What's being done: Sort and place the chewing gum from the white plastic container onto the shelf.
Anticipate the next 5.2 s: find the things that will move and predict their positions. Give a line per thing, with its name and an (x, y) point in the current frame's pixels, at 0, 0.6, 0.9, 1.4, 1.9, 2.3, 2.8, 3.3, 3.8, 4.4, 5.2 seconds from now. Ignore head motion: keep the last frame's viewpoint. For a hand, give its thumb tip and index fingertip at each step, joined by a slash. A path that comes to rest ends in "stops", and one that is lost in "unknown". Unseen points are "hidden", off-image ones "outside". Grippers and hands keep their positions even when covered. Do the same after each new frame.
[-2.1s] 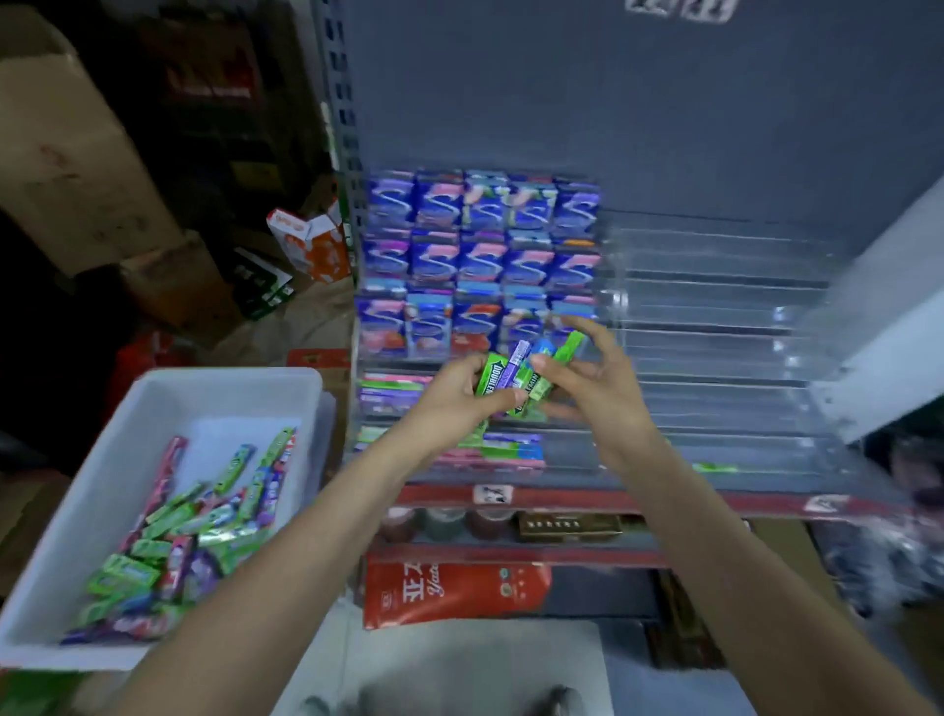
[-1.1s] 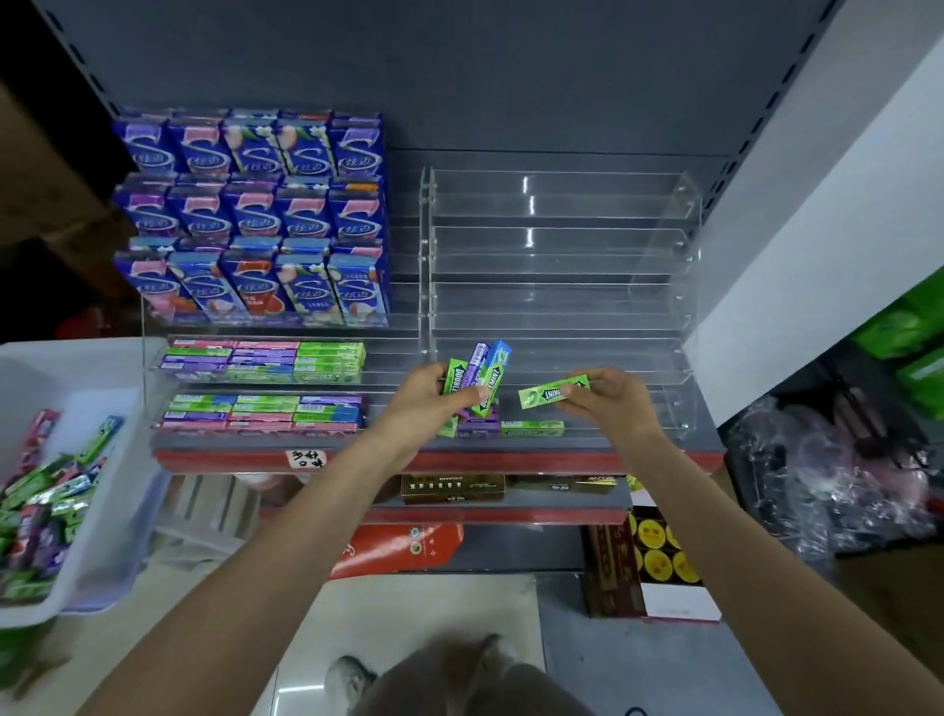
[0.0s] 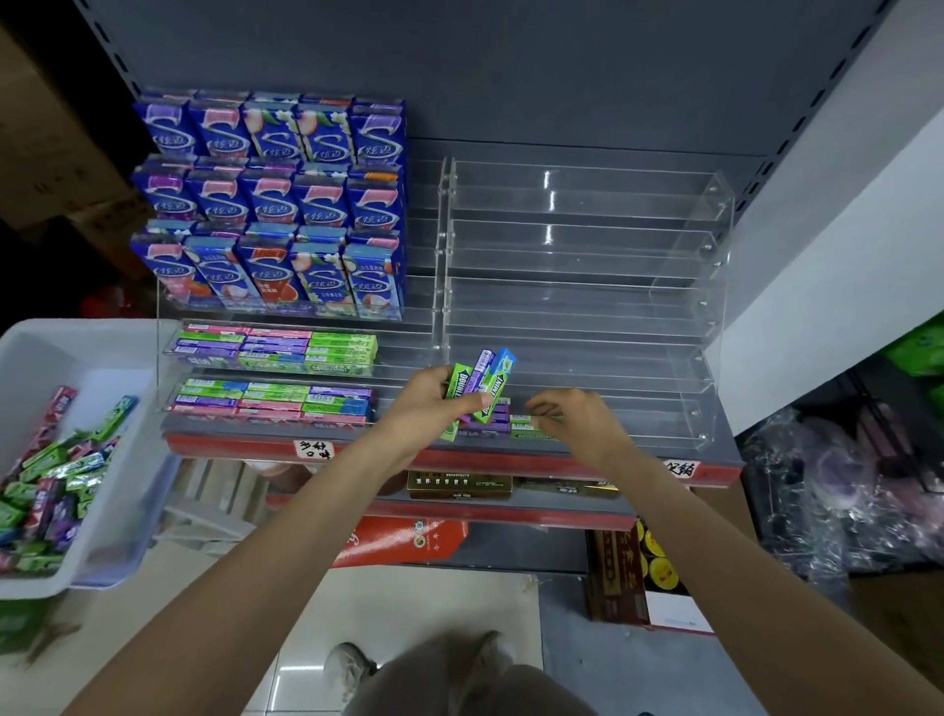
green gum pack: (527, 422) (548, 420) (548, 420) (548, 420) (548, 420) (548, 420) (548, 420) (548, 420) (548, 420) (548, 420) hidden
green and blue gum pack: (494, 384) (530, 394) (565, 386) (544, 410) (539, 411) (558, 408) (558, 408) (558, 408) (558, 408) (558, 408) hidden
purple gum pack: (478, 372) (512, 370) (493, 360) (492, 367) (491, 369) (536, 389) (562, 386) (571, 382) (548, 402) stops
green gum pack: (457, 387) (486, 378) (471, 366) (471, 373) (469, 374) (512, 383) (522, 375) (487, 375) (489, 383) (541, 399) (621, 418)
left hand: (492, 395)/(488, 382) (519, 394)/(513, 388) (498, 368)/(494, 364) (497, 374)/(495, 365) (494, 380)/(493, 372) (536, 402)/(528, 390) (544, 393)/(539, 382) (509, 382)/(506, 374) (509, 390)/(509, 382) (547, 406)/(540, 390) (539, 434)/(558, 401)
right hand: (533, 417)/(524, 404) (545, 368)/(539, 361) (583, 382)/(584, 373) (567, 409)/(560, 403) (560, 405)/(542, 389) (552, 378)/(545, 360) (585, 376)/(581, 362) (585, 393)/(577, 369) (573, 416)/(565, 401) (574, 394)/(569, 374) (630, 417)/(620, 406)

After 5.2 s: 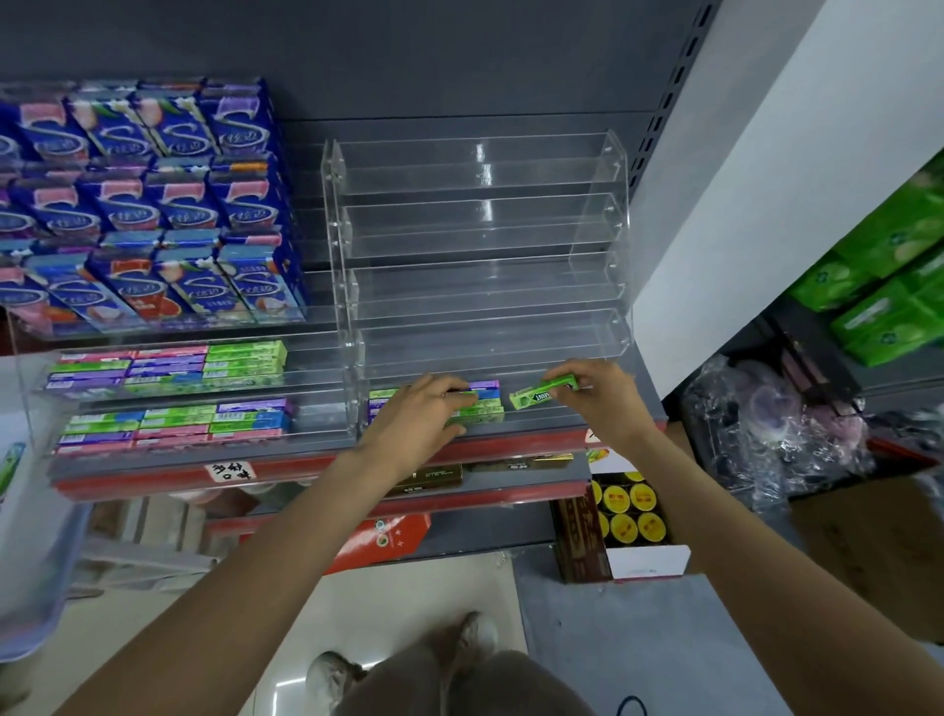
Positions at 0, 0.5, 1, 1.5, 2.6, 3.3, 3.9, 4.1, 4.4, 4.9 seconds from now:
green gum pack: (543, 391) (530, 407) (523, 407) (517, 403) (517, 403) (517, 403) (517, 403) hidden hidden hidden
green gum pack: hidden hidden hidden hidden hidden hidden hidden (432, 410) (525, 400) (533, 411)
green and blue gum pack: hidden hidden hidden hidden hidden outside (277, 425) (400, 403) (464, 388) (486, 384)
green and blue gum pack: hidden hidden hidden hidden hidden outside (214, 399) (347, 375) (418, 365) (442, 367)
left hand: (465, 420)/(481, 383) (461, 419)/(482, 382) (466, 407)/(476, 376) (201, 408)/(209, 392) outside outside (236, 422)/(209, 423) (371, 394)/(359, 391) (443, 382)/(443, 376) (466, 376)/(467, 372)
right hand: (552, 389)/(543, 379) (527, 400)/(512, 388) (518, 407)/(504, 391) (260, 403)/(249, 391) (31, 489)/(12, 476) outside (254, 432)/(259, 418) (426, 393)/(428, 392) (522, 408)/(525, 383) (537, 415)/(527, 401)

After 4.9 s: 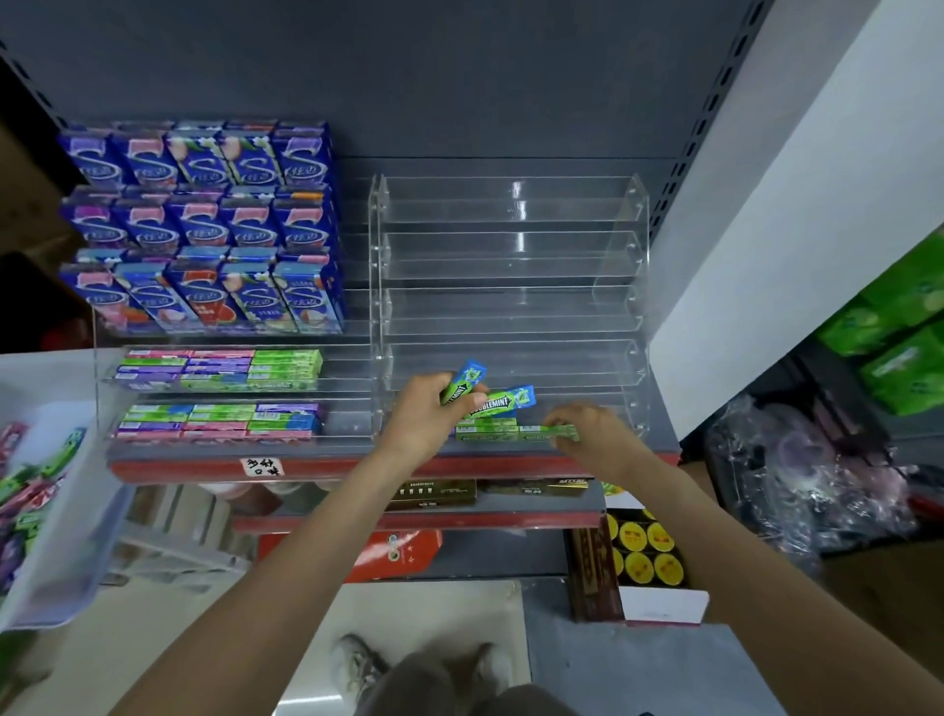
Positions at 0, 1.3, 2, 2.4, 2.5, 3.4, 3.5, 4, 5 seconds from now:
green and blue gum pack: (503, 402) (550, 422) stops
green and blue gum pack: (463, 382) (497, 394) (528, 398) (562, 396) (562, 398) (555, 406) (555, 405) (554, 413) (549, 415)
left hand: (485, 392)/(486, 389) (499, 403)/(499, 403) (513, 412)/(520, 394) (544, 403)/(553, 391) (541, 403)/(549, 388) (513, 408)/(539, 387) (514, 407)/(541, 384) (519, 413)/(541, 391) (508, 427)/(523, 394)
right hand: (551, 436)/(543, 422) (564, 414)/(556, 412) (588, 415)/(565, 397) (577, 396)/(577, 395) (578, 399)/(580, 401) (583, 412)/(577, 410) (581, 412)/(574, 402) (577, 410)/(569, 405) (561, 428)/(556, 392)

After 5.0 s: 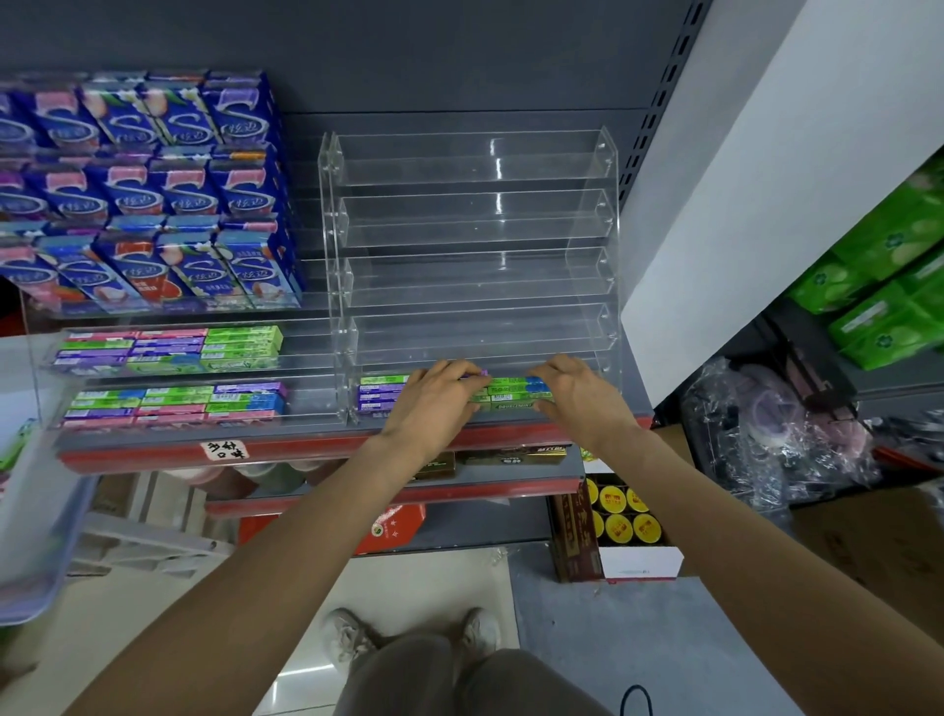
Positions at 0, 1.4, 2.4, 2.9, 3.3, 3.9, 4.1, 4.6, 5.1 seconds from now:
green and blue gum pack: (518, 384) (477, 384) hidden hidden hidden hidden hidden hidden hidden
green and blue gum pack: hidden hidden hidden hidden outside outside (57, 278) (388, 255) (474, 272)
green gum pack: hidden hidden hidden hidden hidden outside (73, 320) (361, 289) (443, 299)
green and blue gum pack: hidden hidden hidden hidden outside outside (56, 306) (349, 281) (413, 278)
green gum pack: hidden hidden hidden hidden outside outside (29, 285) (302, 263) (387, 255)
green and blue gum pack: hidden hidden hidden hidden outside outside (29, 316) (301, 287) (376, 277)
left hand: (478, 398)/(493, 363) (192, 396)/(201, 383) outside outside outside outside (62, 338)/(80, 308) (348, 303)/(353, 298) (417, 305)/(395, 305)
right hand: (533, 397)/(528, 361) (265, 378)/(255, 363) outside outside outside outside (41, 275)/(44, 293) (384, 250)/(383, 257) (468, 275)/(464, 274)

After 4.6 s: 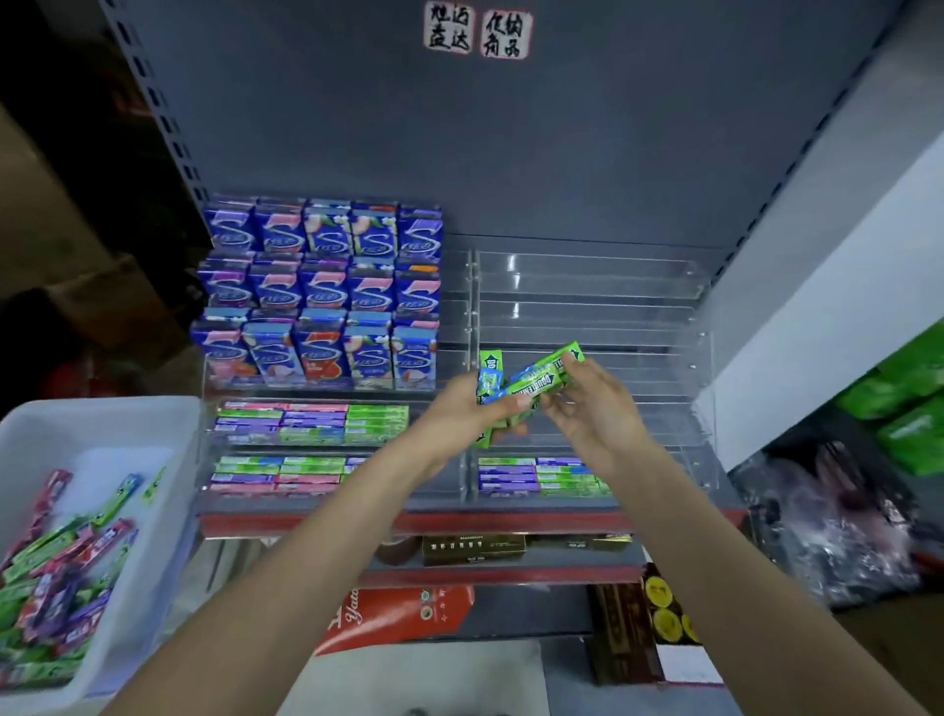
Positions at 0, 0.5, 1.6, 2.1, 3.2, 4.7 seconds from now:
green and blue gum pack: (559, 360) (621, 377) (650, 452) (640, 455) hidden hidden
green gum pack: (537, 387) (597, 399) (622, 430) (623, 431) (530, 411) (509, 438)
green and blue gum pack: (527, 379) (570, 380) (584, 416) (586, 416) (467, 386) (499, 393)
green gum pack: (491, 363) (553, 358) (576, 405) (578, 403) (451, 365) (475, 365)
green and blue gum pack: (488, 382) (539, 376) (565, 423) (567, 421) (441, 388) (464, 384)
left hand: (531, 399)/(530, 394) (572, 402)/(558, 401) (608, 432)/(586, 435) (608, 431)/(587, 435) (486, 396)/(472, 387) (507, 400)/(493, 396)
right hand: (557, 356)/(554, 362) (617, 379)/(611, 377) (672, 454)/(666, 446) (671, 458)/(665, 447) (546, 407)/(540, 401) (522, 388)/(512, 375)

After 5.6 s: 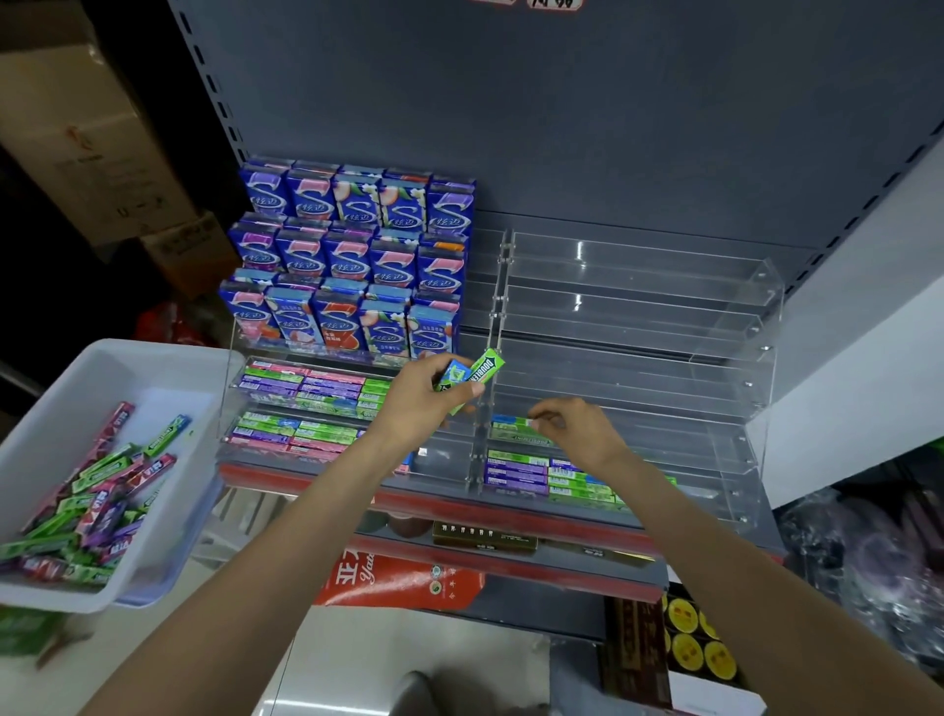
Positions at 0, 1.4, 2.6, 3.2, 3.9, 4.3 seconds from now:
green gum pack: (484, 369) (519, 414) (532, 415) (532, 415) (532, 415) hidden
green and blue gum pack: (453, 375) (475, 374) (551, 403) (530, 407) (512, 411) hidden
left hand: (481, 383)/(481, 372) (469, 379)/(478, 362) (502, 416)/(518, 391) (495, 425)/(523, 397) (323, 431)/(330, 407) (41, 480)/(51, 464)
right hand: (533, 419)/(528, 413) (553, 415)/(539, 409) (580, 410)/(577, 401) (547, 434)/(551, 404) (367, 427)/(362, 410) (112, 449)/(114, 442)

